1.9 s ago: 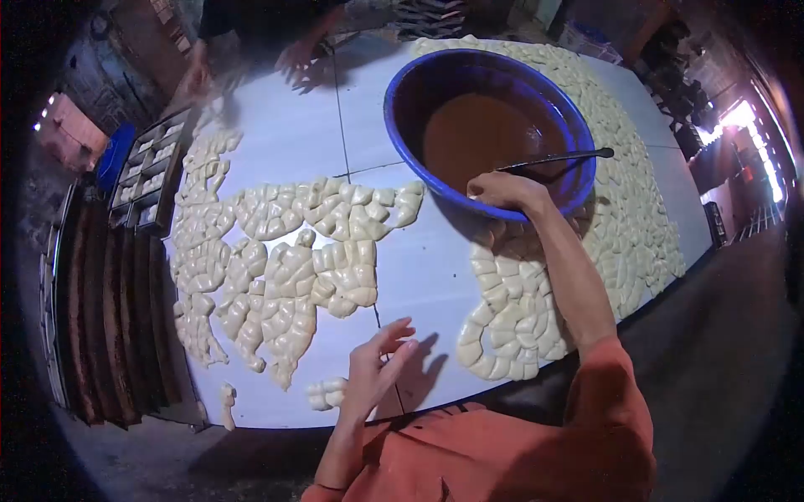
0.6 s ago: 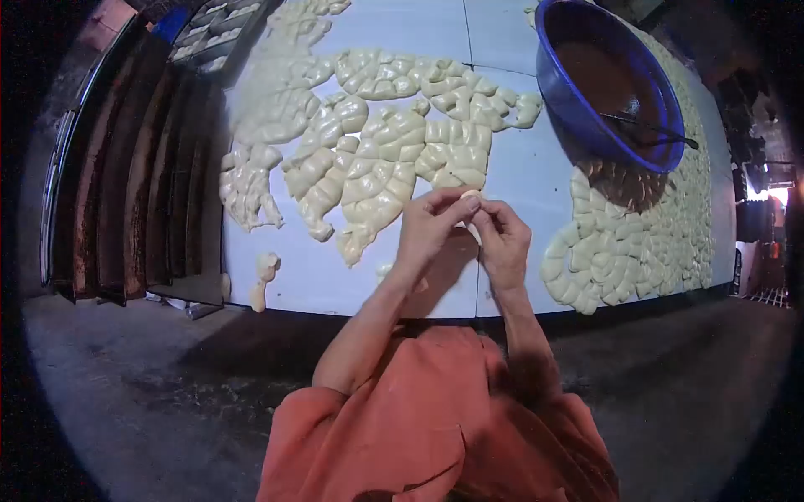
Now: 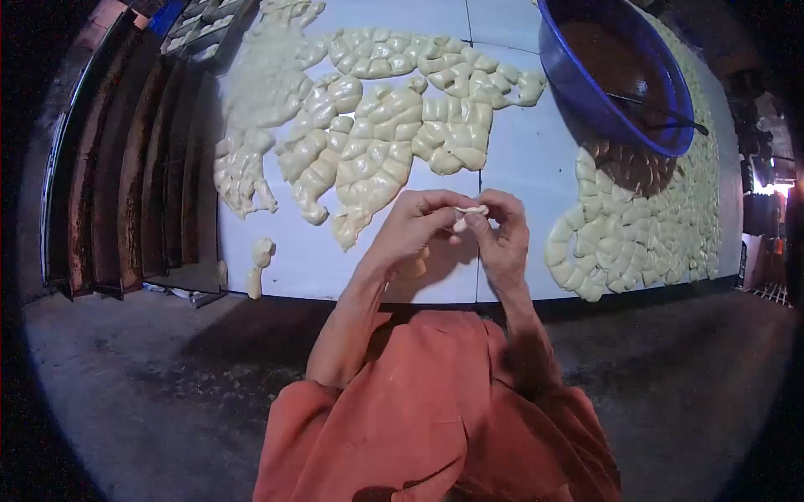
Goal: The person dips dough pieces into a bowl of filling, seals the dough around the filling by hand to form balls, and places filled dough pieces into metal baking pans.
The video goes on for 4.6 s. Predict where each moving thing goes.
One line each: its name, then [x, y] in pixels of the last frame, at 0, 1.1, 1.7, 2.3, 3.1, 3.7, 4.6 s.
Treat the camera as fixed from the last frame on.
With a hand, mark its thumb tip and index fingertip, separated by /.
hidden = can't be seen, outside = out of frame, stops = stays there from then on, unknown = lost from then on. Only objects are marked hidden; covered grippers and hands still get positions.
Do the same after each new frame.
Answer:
pale dough piece: [469, 217] [417, 266] [380, 277] hidden hidden hidden hidden
pale dough piece: [263, 252] [263, 252] [263, 252] [358, 231] [338, 248] [324, 263] [358, 225]
small dough lump: [254, 282] [254, 282] [252, 283] [254, 249] [246, 258] stops
left hand: [461, 207]/[470, 201] [414, 271]/[425, 245] [250, 278]/[230, 270] [249, 255]/[237, 234] [314, 260]/[319, 247] [312, 262]/[310, 255] [293, 261]/[232, 219]
right hand: [465, 213]/[480, 199] [443, 268]/[440, 258] [279, 263]/[261, 245] [345, 218]/[342, 213] [329, 247]/[322, 234] [312, 266]/[311, 253] [343, 226]/[340, 209]

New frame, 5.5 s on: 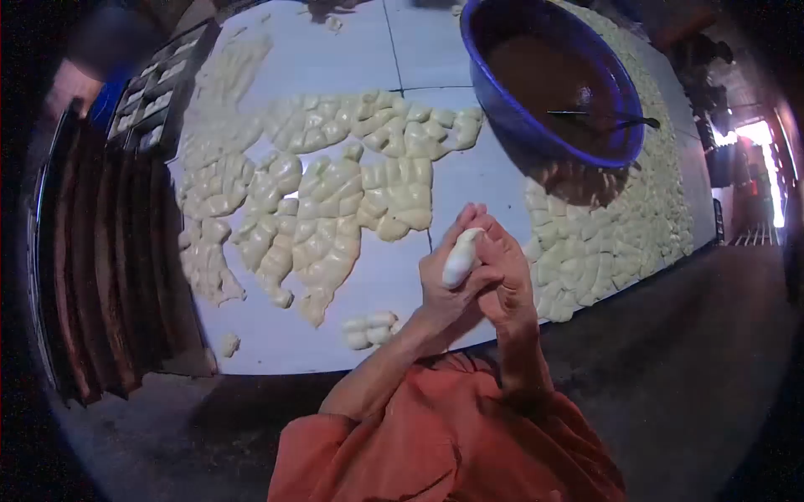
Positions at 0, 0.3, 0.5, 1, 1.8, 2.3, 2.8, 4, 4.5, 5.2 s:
pale dough piece: [461, 259] [576, 111] [538, 124] [559, 115] [407, 245] [400, 266] [394, 293] hidden hidden hidden
left hand: [501, 273]/[466, 206] [498, 266]/[491, 223] [478, 265]/[473, 237] [488, 246]/[483, 223] [405, 248]/[409, 234] [397, 270]/[401, 251] [399, 288]/[406, 276] [232, 336]/[222, 324] [206, 310]/[193, 297] [218, 287]/[209, 282]
right hand: [480, 232]/[471, 224] [593, 92]/[587, 87] [538, 119]/[539, 117] [556, 89]/[549, 91] [417, 253]/[417, 242] [408, 281]/[410, 252] [408, 286]/[416, 275] [269, 328]/[263, 314] [218, 290]/[218, 280] [216, 281]/[211, 274]

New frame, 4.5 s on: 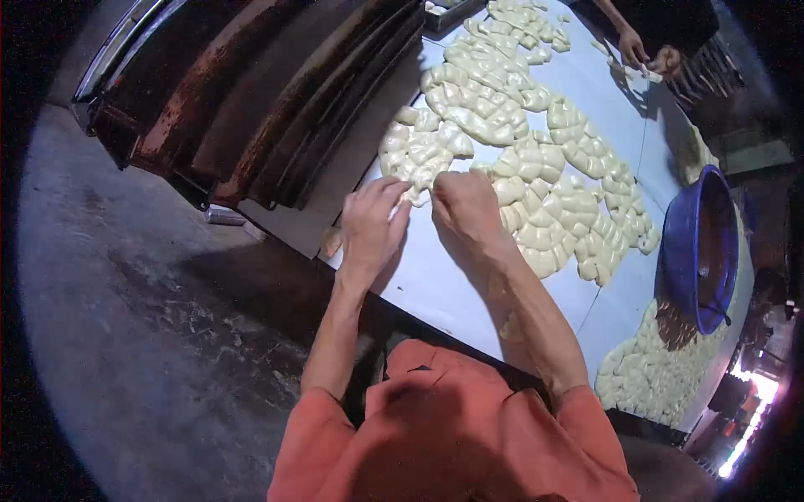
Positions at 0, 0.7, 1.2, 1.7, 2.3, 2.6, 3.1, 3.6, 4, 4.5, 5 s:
pale dough piece: hidden hidden hidden hidden [411, 270] [443, 281] [454, 286] [508, 286] [576, 297] [678, 312] [682, 272]
left hand: [408, 201]/[407, 178] [434, 192]/[432, 180] [389, 206]/[380, 177] [337, 232]/[326, 223] [395, 270]/[375, 230] [434, 285]/[437, 264] [435, 279]/[441, 264] [510, 310]/[503, 265] [573, 301]/[565, 249] [636, 346]/[642, 277] [617, 331]/[619, 312]
right hand: [435, 195]/[445, 188] [445, 188]/[443, 176] [505, 213]/[501, 211] [434, 222]/[429, 226] [426, 266]/[416, 253] [449, 285]/[444, 274] [451, 289]/[451, 278] [514, 285]/[512, 262] [568, 298]/[577, 284] [694, 308]/[692, 302] [683, 272]/[680, 269]

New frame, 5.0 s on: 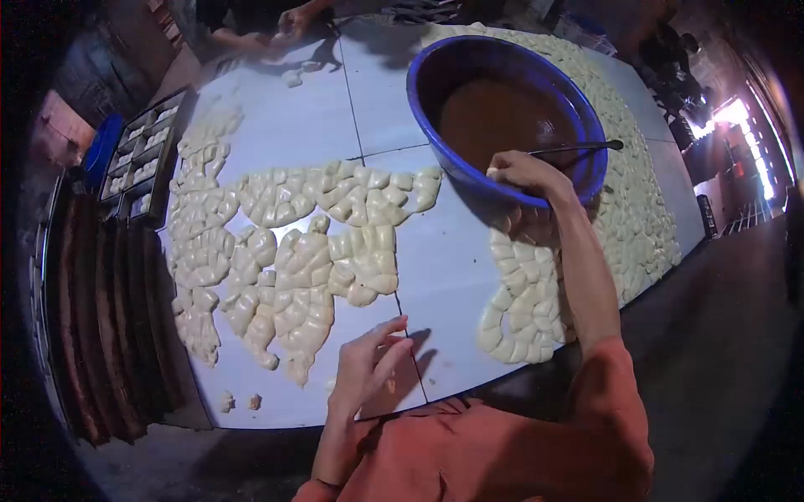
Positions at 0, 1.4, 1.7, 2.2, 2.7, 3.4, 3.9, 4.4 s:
pale dough piece: [495, 173] [367, 324] [359, 318] [369, 343] [416, 377] [402, 382] stops
pale dough piece: [254, 402] [254, 402] [254, 402] [254, 402] [254, 402] [254, 402] [253, 400] [274, 392]
left hand: [406, 340]/[400, 317] [355, 306]/[359, 297] [354, 320]/[359, 308] [372, 343]/[381, 332] [382, 396]/[376, 352] [316, 406]/[291, 383] [220, 406]/[219, 401] [247, 406]/[251, 399]
right hand: [493, 174]/[493, 171] [367, 321]/[367, 307] [370, 337]/[365, 316] [375, 334]/[384, 322] [425, 376]/[421, 362] [415, 370]/[414, 354] [243, 421]/[233, 400] [247, 409]/[241, 398]

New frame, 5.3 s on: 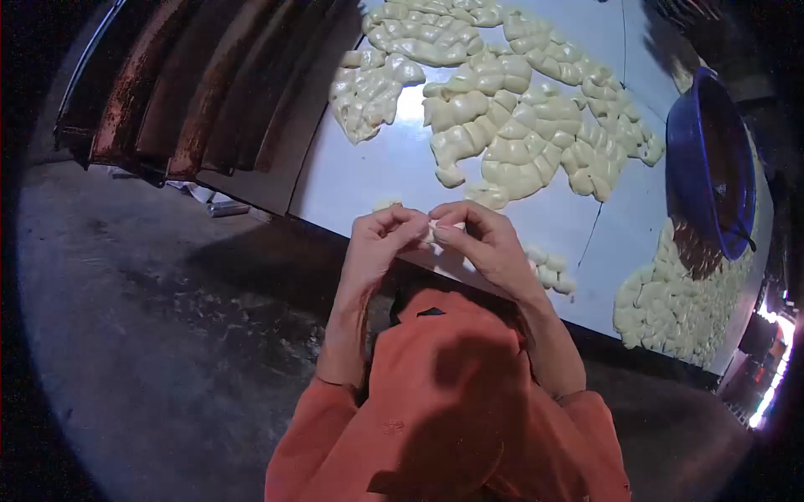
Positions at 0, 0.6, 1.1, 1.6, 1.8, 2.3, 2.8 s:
pale dough piece: [432, 232] [532, 227] [590, 236] [722, 219] [704, 185] [722, 201] [628, 219]
left hand: [422, 218]/[425, 218] [399, 213]/[399, 183] [629, 265]/[626, 191] [654, 257]/[658, 205] [643, 239]/[645, 214] [663, 237]/[661, 225] [633, 207]/[632, 206]
right hand: [446, 225]/[441, 217] [541, 227]/[537, 203] [599, 238]/[605, 221] [745, 224]/[742, 214] [714, 184]/[710, 181] [739, 191]/[734, 187] [641, 236]/[662, 209]

